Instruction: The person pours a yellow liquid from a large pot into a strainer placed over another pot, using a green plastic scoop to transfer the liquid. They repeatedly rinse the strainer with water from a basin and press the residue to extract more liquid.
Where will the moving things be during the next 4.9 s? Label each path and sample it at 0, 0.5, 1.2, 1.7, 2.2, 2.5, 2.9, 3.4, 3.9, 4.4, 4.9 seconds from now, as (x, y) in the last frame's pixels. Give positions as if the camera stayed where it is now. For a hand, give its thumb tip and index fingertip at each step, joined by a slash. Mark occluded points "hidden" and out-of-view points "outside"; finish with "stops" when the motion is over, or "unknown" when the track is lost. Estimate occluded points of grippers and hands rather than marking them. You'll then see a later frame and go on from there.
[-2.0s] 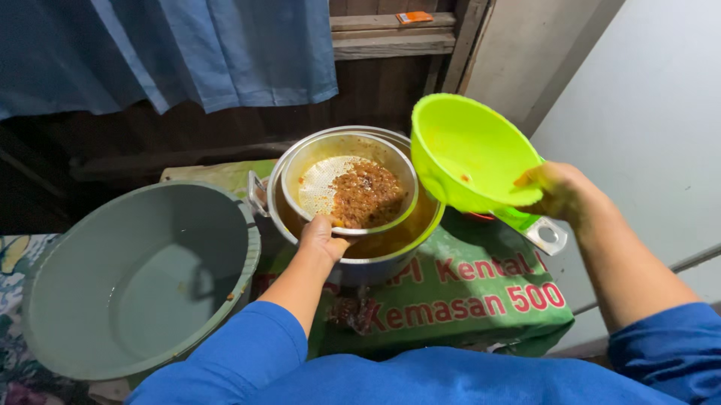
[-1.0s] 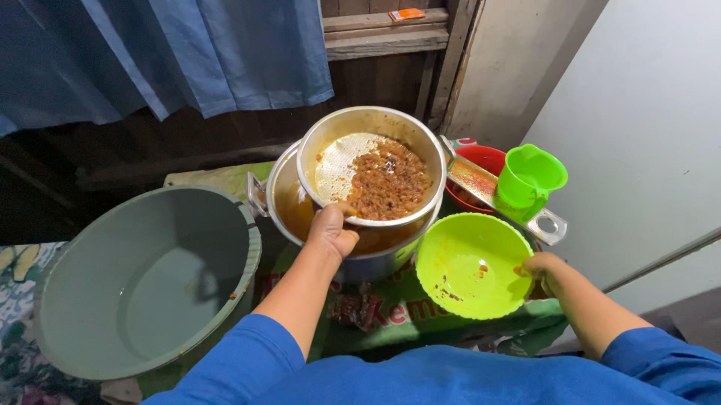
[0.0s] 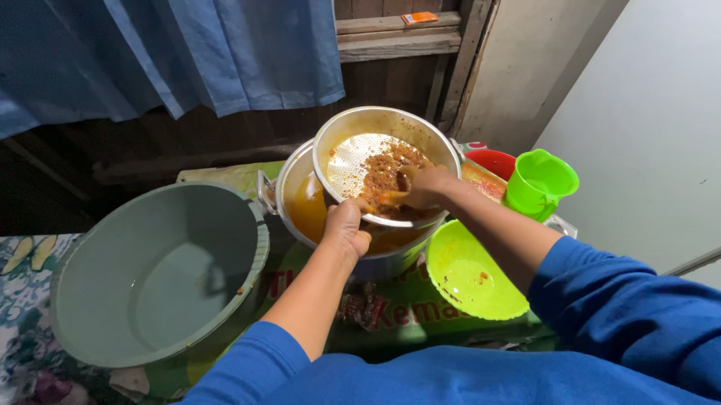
round metal strainer: (386, 168) (385, 167) (380, 165) (382, 163) (382, 161) (384, 160) (380, 163) (391, 166) (418, 171) (415, 168) (378, 160)
brown pulp residue: (391, 180) (388, 179) (381, 183) (380, 183) (378, 176) (381, 177) (399, 168) (487, 254) (461, 286) stops
left hand: (367, 205)/(366, 197) (368, 206)/(364, 199) (363, 202)/(363, 193) (363, 203)/(363, 194) (363, 201)/(363, 192) (363, 200)/(363, 193) (364, 202)/(365, 190) (370, 204)/(372, 194) (396, 212)/(400, 202) (387, 196)/(392, 192) (354, 180)/(348, 173)
right hand: (387, 202)/(405, 171) (382, 212)/(380, 201) (384, 140)/(380, 158) (391, 143)/(389, 164) (398, 150)/(394, 161) (395, 157)/(394, 168) (422, 116)/(424, 151) (480, 239)/(480, 240) (457, 164)/(461, 152) (375, 189)/(376, 179) (387, 189)/(389, 192)

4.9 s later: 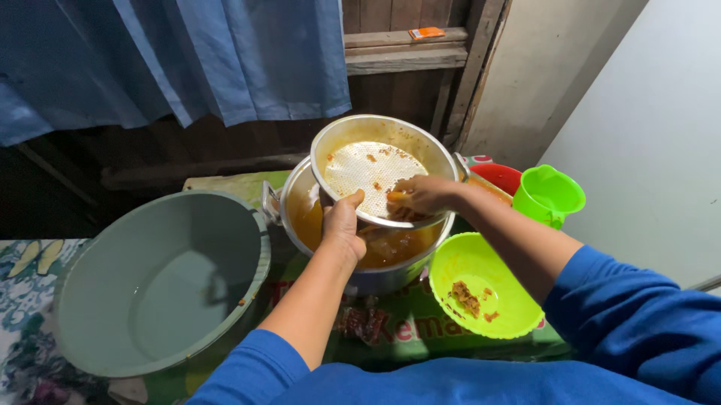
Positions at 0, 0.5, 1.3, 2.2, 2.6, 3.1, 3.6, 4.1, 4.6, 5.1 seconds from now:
round metal strainer: (384, 171) (385, 176) (382, 187) (381, 187) (382, 184) (386, 183) (390, 179) (396, 184) (382, 180) (386, 176)
left hand: (360, 190)/(354, 183) (350, 180)/(347, 188) (349, 191)/(339, 202) (346, 189)/(342, 201) (352, 195)/(343, 198) (359, 205)/(350, 202) (359, 203)/(352, 200) (356, 195)/(361, 196) (338, 187)/(347, 192) (344, 183)/(352, 189)
right hand: (392, 199)/(394, 202) (362, 194)/(364, 209) (394, 151)/(393, 181) (391, 161)/(396, 186) (462, 170)/(460, 188) (480, 212)/(484, 215) (407, 194)/(408, 188) (408, 167)/(408, 162) (376, 215)/(370, 210) (370, 218)/(373, 208)

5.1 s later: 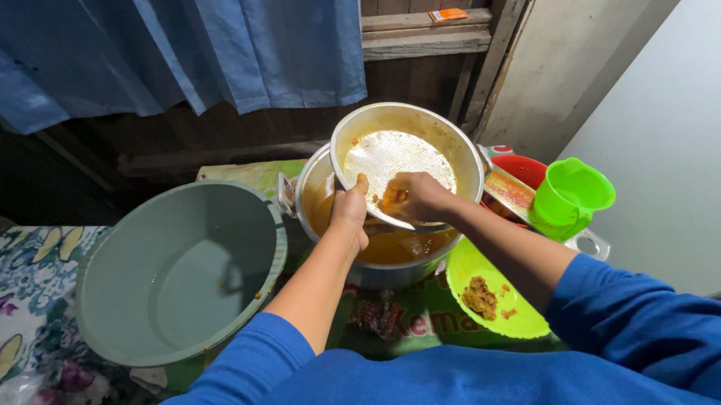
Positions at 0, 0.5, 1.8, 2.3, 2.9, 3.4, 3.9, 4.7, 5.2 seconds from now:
round metal strainer: (407, 166) (406, 167) (401, 181) (416, 185) (443, 170) (519, 174) (577, 199) (526, 200) (535, 198)
green plastic measuring cup: (572, 195) (572, 195) (572, 195) (572, 195) (580, 193) (609, 187) (662, 115) (570, 173) (559, 177)
left hand: (363, 174)/(370, 180) (366, 173)/(369, 177) (368, 188)/(362, 188) (381, 197)/(381, 200) (409, 191)/(395, 188) (478, 188)/(461, 175) (546, 202)/(528, 185) (513, 218)/(486, 205) (503, 215)/(471, 211)
right hand: (389, 210)/(392, 200) (424, 221)/(410, 220) (505, 267)/(499, 263) (476, 219)/(470, 221) (555, 197)/(567, 203) (584, 203)/(591, 215) (660, 148)/(671, 155) (570, 197)/(571, 202) (560, 200)/(561, 201)

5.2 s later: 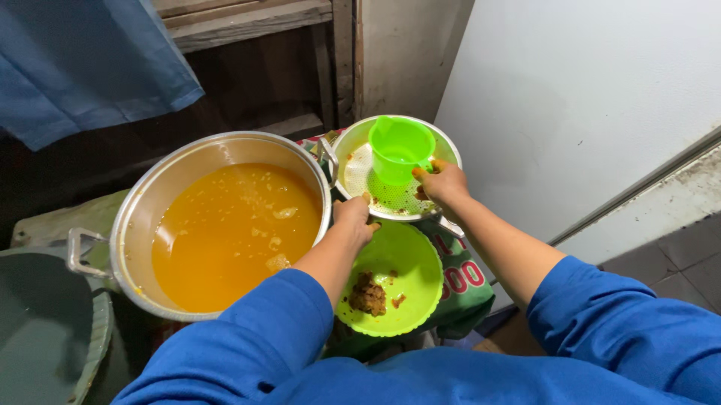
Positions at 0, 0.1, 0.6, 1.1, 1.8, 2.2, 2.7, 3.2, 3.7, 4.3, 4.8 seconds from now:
green plastic measuring cup: (401, 150) (401, 146) (339, 97) (61, 202) outside outside (64, 173) (329, 132) (369, 136) (235, 150) outside
left hand: (368, 197)/(341, 198) (373, 200)/(357, 199) (297, 189)/(293, 177) (64, 274)/(56, 260) (101, 382)/(98, 371) (62, 345)/(57, 342) (164, 293)/(161, 282) (334, 276)/(338, 269) (358, 271)/(360, 263) (221, 230)/(217, 243) outside
right hand: (415, 170)/(420, 168) (414, 166)/(419, 166) (375, 122)/(380, 129) (147, 208)/(155, 209) (3, 259)/(25, 254) (35, 249)/(51, 242) (144, 201)/(156, 194) (373, 169)/(379, 169) (407, 171)/(409, 172) (298, 181)/(300, 177) (81, 227)/(95, 233)

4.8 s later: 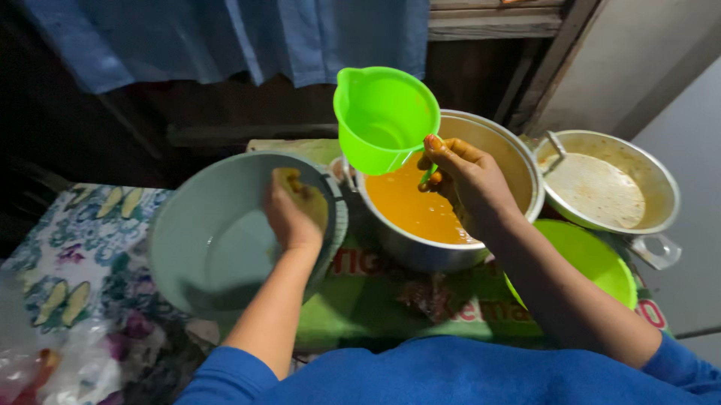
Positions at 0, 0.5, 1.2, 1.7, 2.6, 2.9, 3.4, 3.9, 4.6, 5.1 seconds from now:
green plastic measuring cup: (385, 118) (279, 166) (268, 192) (283, 197) (282, 261) (265, 252) (269, 218) (329, 177) (597, 179) (698, 205)
large gray plastic basin: (247, 239) (247, 239) (261, 231) (268, 227) (274, 223) (272, 229) (276, 240) (271, 214) stops
left hand: (271, 175)/(289, 167) (194, 232)/(164, 224) (174, 232)/(161, 222) (175, 199)/(171, 183) (175, 186)/(169, 165) (174, 211)/(169, 197) (177, 231)/(165, 222) (221, 150)/(208, 143) (486, 171)/(485, 165) (568, 219)/(556, 226)
right hand: (432, 146)/(426, 154) (314, 174)/(321, 186) (286, 208)/(292, 197) (300, 203)/(302, 196) (306, 253)/(314, 258) (296, 243)/(300, 248) (308, 214)/(310, 220) (373, 179)/(370, 179) (665, 197)/(652, 200) outside

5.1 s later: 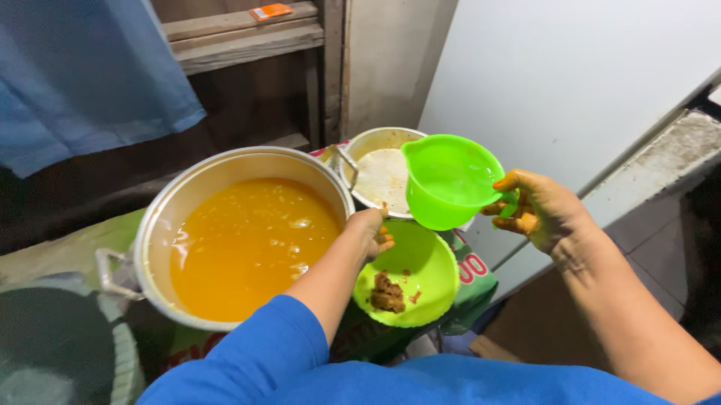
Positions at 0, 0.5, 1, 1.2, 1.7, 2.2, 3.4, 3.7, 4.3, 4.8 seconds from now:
round metal strainer: (390, 172) (389, 174) (412, 110) (361, 94) (209, 198) (206, 223) (235, 225) (242, 226) (221, 214) (208, 213)
green plastic measuring cup: (451, 180) (474, 175) (470, 162) (447, 152) (341, 169) (308, 200) (272, 156) (242, 169) (227, 214) (275, 192)
left hand: (386, 210)/(383, 217) (386, 202)/(381, 201) (388, 150)/(385, 152) (335, 141)/(332, 141) (185, 243)/(188, 239) (187, 265)/(192, 263) (203, 266)/(205, 263) (208, 268)/(209, 263) (199, 262)/(199, 256) (190, 262)/(192, 256)
right hand: (500, 183)/(497, 185) (522, 177)/(517, 179) (522, 164)/(515, 166) (499, 150)/(494, 153) (392, 148)/(386, 157) (344, 170)/(346, 180) (282, 122)/(301, 132) (248, 137)/(270, 143) (229, 181)/(257, 177) (278, 169)/(302, 160)

